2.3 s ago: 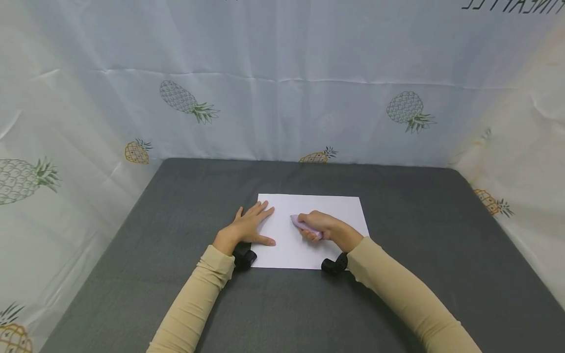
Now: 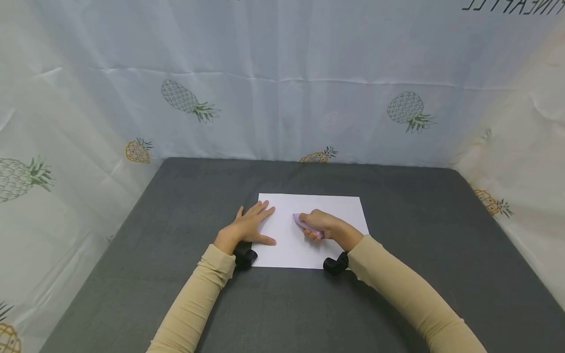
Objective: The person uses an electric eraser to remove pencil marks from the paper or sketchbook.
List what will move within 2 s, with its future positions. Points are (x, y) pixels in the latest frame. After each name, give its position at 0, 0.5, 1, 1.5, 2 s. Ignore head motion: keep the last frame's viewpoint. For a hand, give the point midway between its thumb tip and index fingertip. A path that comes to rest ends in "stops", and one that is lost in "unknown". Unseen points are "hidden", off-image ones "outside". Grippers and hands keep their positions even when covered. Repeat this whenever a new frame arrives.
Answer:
lilac electric eraser: (308, 226) (326, 223) (344, 220) (362, 220) hidden
right hand: (300, 226) (316, 225) (340, 222) (363, 218) unknown

